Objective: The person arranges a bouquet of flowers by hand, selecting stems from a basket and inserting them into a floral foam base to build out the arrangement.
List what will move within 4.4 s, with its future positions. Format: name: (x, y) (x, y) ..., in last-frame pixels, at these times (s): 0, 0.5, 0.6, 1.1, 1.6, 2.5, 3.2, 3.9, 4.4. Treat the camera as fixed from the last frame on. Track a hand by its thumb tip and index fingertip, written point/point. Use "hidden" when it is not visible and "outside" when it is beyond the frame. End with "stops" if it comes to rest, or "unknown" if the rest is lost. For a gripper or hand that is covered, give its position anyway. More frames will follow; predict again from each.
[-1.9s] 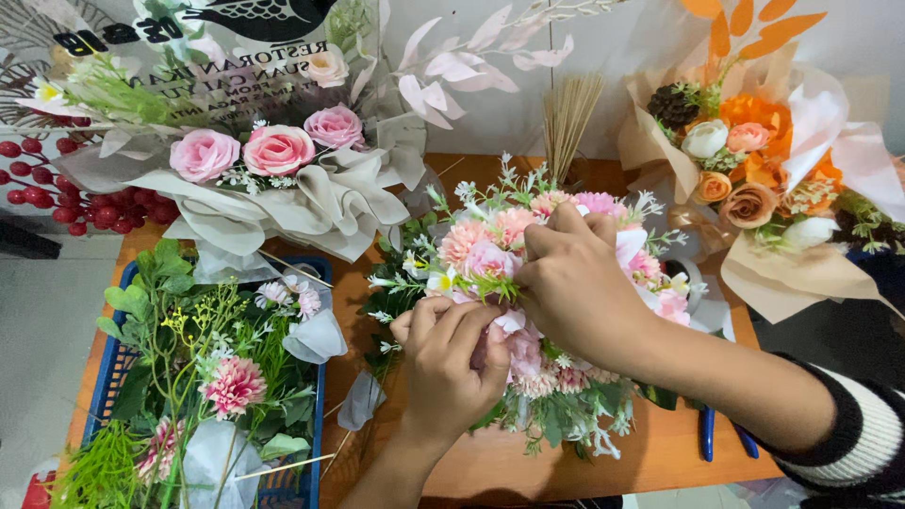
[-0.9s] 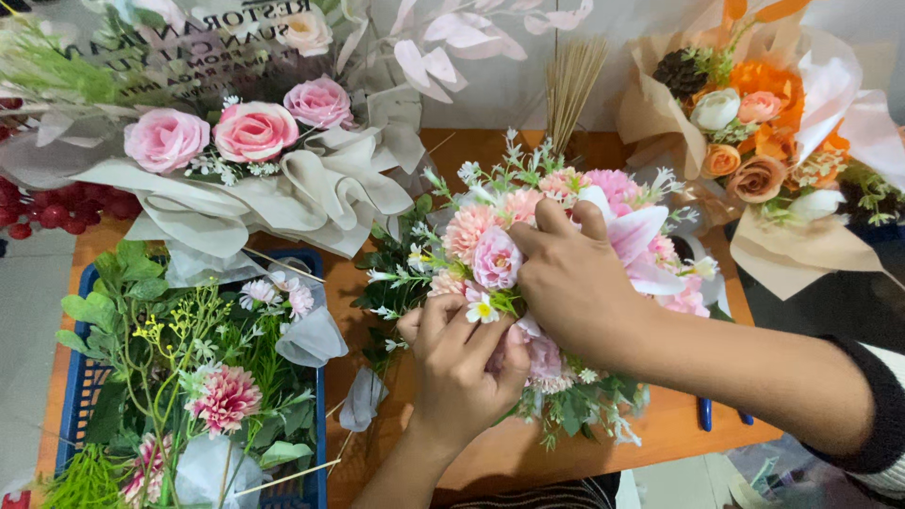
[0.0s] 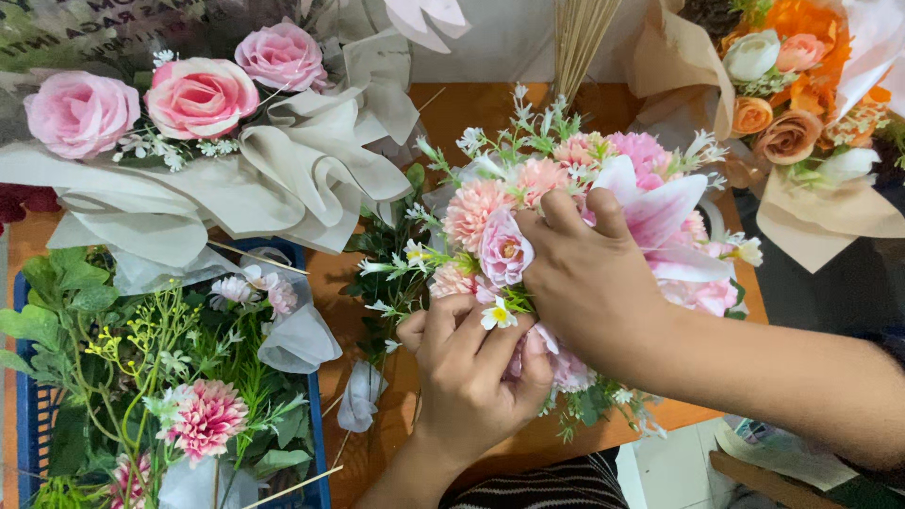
pink and white lily: (643, 226) (656, 219) (662, 218) (646, 264) (611, 292) (589, 275) (633, 259) stops
left hand: (534, 334)/(533, 322) (534, 342)/(535, 318) (540, 343)/(538, 312) (569, 372)/(571, 334) (567, 257)/(585, 253) (569, 273)/(562, 215) (581, 276)/(565, 259) (555, 371)/(520, 317) (482, 357)/(450, 307)
right hand: (545, 278)/(553, 276) (544, 280)/(565, 282) (564, 268)/(576, 273) (647, 326)/(625, 243) (638, 287)/(633, 292) (591, 244)/(571, 213) (743, 312)/(744, 277) (707, 336)/(720, 290) (668, 408)/(662, 369)

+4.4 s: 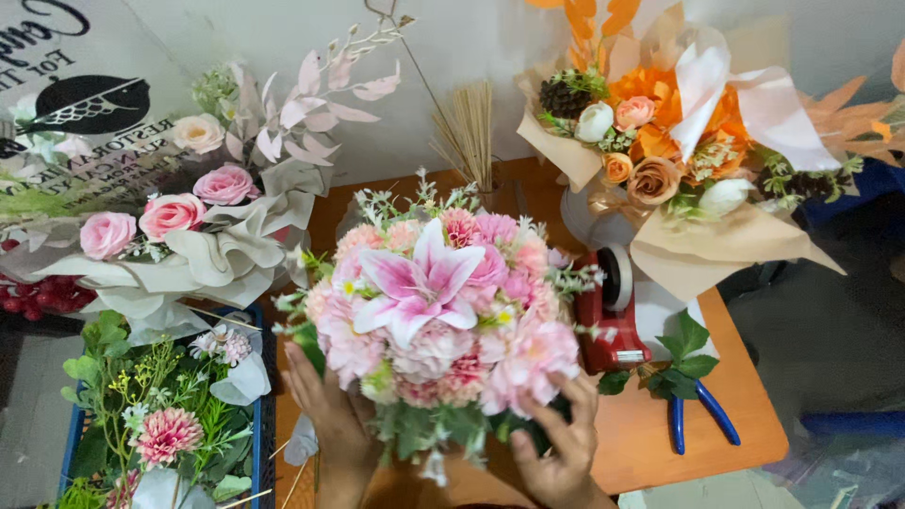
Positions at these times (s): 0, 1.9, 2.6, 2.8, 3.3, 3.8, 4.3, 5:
pink chrysanthemum stem: (168, 436) (168, 436) (168, 436) (168, 436) (168, 436) (168, 436) (112, 463) outside
left hand: (356, 386)/(332, 345) (324, 408)/(304, 368) (413, 431)/(413, 404) (349, 470)/(323, 445) outside (156, 483)/(114, 451) (98, 480)/(84, 446) (102, 451)/(63, 425)
right hand: (518, 434)/(522, 398) (543, 353)/(563, 303) (506, 414)/(508, 387) (560, 427)/(562, 394) outside (381, 460)/(381, 448) (383, 469)/(379, 457) (384, 473)/(380, 461)

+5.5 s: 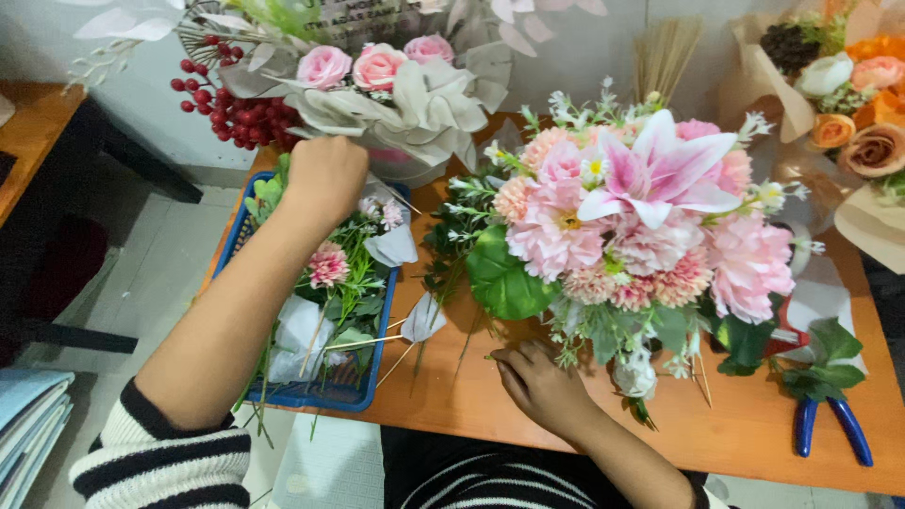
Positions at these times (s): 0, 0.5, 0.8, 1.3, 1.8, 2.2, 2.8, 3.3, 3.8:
white tulle pick on a stick: (371, 187) (392, 182) (445, 313) (440, 302) (440, 302) (421, 304) (440, 294) (432, 293) hidden
white tulle pick on a stick: (392, 246) (392, 246) (392, 246) (392, 246) (324, 175) (324, 168) (307, 227) (280, 190) (280, 190)
green fern sprig with white flowers: (362, 269) (362, 269) (362, 269) (362, 269) (362, 269) (362, 269) (362, 269) (314, 209) (427, 262)
left hand: (344, 169)/(348, 174) (379, 204)/(358, 203) (418, 325)/(426, 301) (390, 286)/(403, 202) (324, 194)/(326, 170) (309, 177)/(313, 158) (333, 289)/(333, 275) (273, 234)/(272, 240) (357, 269)/(358, 265)
right hand: (500, 368)/(494, 356) (503, 369)/(496, 355) (505, 367)/(496, 358) (504, 366)/(496, 357) (485, 373)/(478, 355) (417, 318)/(394, 297) (415, 328)/(421, 273) (419, 322)/(414, 290) (434, 287)/(443, 253)

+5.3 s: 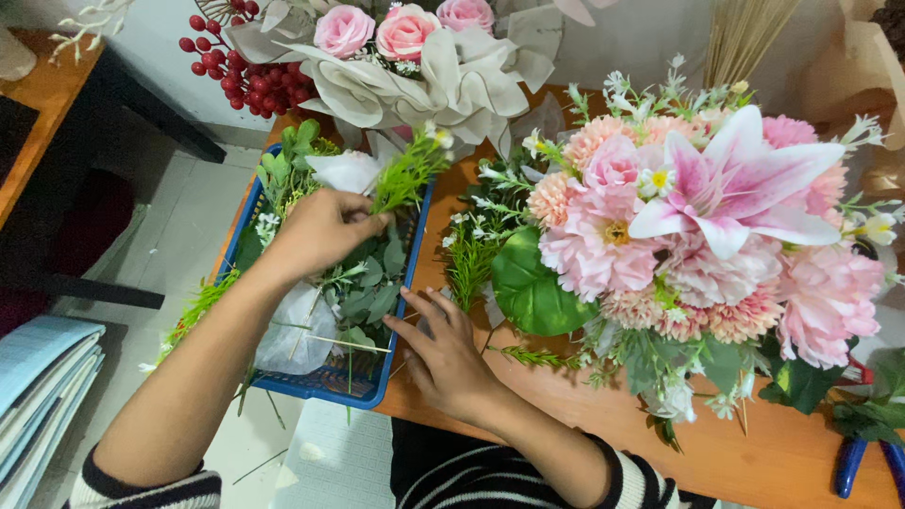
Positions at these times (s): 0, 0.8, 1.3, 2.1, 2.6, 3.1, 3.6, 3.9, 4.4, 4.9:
white tulle pick on a stick: (344, 171) (344, 171) (349, 208) (448, 163) (441, 191) stops
green fern sprig with white flowers: (410, 170) (428, 263) (512, 278) (558, 324) (533, 311) (428, 272) (368, 210) (349, 215) (357, 232) (357, 232)
pink chrysanthemum stem: (286, 277) (286, 277) (286, 277) hidden hidden (327, 228) (121, 185) (260, 191) (309, 235) (309, 235)
bushy green sprig with daisies: (201, 307) (201, 307) (201, 307) (201, 307) (201, 307) (201, 307) (201, 307) (201, 307) (201, 307) (210, 327)
left hand: (387, 216)/(370, 236) (423, 324)/(406, 333) (384, 240)/(389, 238) (419, 221)/(445, 203) (352, 262)/(338, 262) (287, 162)/(310, 171) outside (162, 206)/(191, 189) (231, 276)/(234, 217) (234, 306)/(232, 262)
right hand: (409, 347)/(386, 319) (419, 375)/(409, 355) (509, 402)/(491, 381) (542, 433)/(526, 417) (516, 423)/(501, 405) (461, 376)/(452, 356) (367, 328)/(371, 278) (354, 290)/(346, 270) (353, 346)/(325, 324) (346, 334)/(345, 287)

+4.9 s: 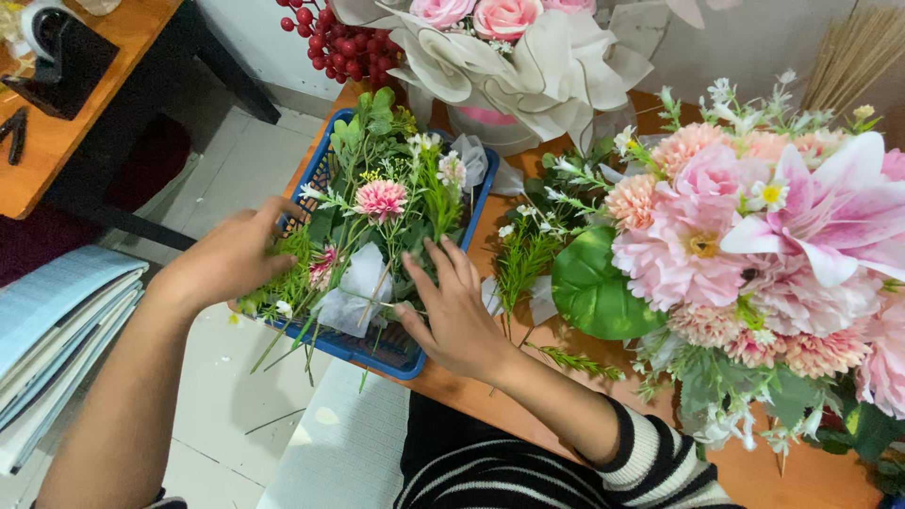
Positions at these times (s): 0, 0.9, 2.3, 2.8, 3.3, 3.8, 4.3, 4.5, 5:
pink chrysanthemum stem: (380, 199) (380, 199) (380, 199) (380, 199) (374, 164) (362, 156) (352, 147) (353, 147) (367, 163)
bushy green sprig with daisies: (283, 276) (276, 223) (283, 286) (251, 252) stops
small pink rose stem with leaves: hidden hidden hidden hidden hidden hidden (391, 306) (396, 293) (472, 233)
left hand: (294, 261)/(297, 218) (285, 191)/(316, 180) (320, 239)/(326, 224) (376, 290)/(390, 290) (368, 256)/(379, 255) (368, 245)/(373, 243) (366, 248)/(368, 248) (369, 245)/(369, 243) (364, 267)/(384, 252)
right hand: (402, 305)/(404, 259) (412, 296)/(403, 271) (447, 235)/(479, 197) (441, 243)/(470, 195) (401, 330)/(405, 333) (361, 310)/(366, 292) (389, 296)/(382, 286) (418, 276)/(407, 258) (485, 218)/(466, 234)

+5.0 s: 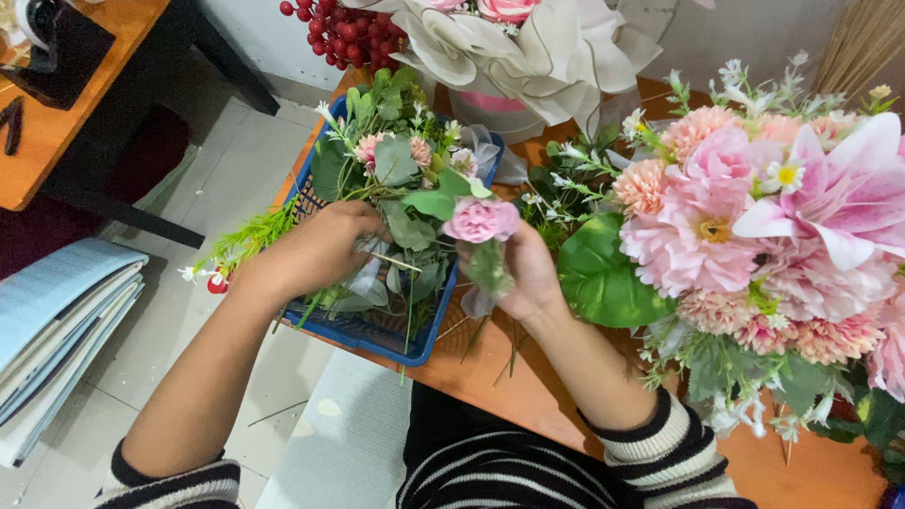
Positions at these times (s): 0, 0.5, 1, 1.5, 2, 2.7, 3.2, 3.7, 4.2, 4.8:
pink chrysanthemum stem: (371, 150) (381, 156) (388, 163) stops
small pink rose stem with leaves: (478, 221) (516, 223) (507, 226) (512, 237) (495, 252) (499, 260) stops
small white daisy sprig: hidden hidden hidden hidden (424, 279) (471, 250) (561, 298) (618, 427) (615, 485) (560, 356)
gray-green leaf sprig: hidden hidden hidden (398, 242) (394, 239) (415, 261) (408, 276) (407, 284) stops
left hand: (368, 255)/(388, 241) (366, 268)/(374, 245) (408, 313)/(418, 291) (417, 303)/(403, 294) (411, 276)/(417, 280) (425, 306)/(429, 301) (389, 307)/(383, 311) (397, 301)/(374, 283) (591, 469)/(593, 458) (558, 405)/(555, 399)
right hand: (492, 205)/(472, 221) (541, 203)/(525, 220) (545, 244)/(523, 207) (538, 194)/(539, 203) (498, 223)/(500, 217) (463, 291)/(464, 303) (536, 339)/(518, 328) (600, 436)/(586, 422) (619, 478)/(618, 459) (629, 412)/(626, 387)

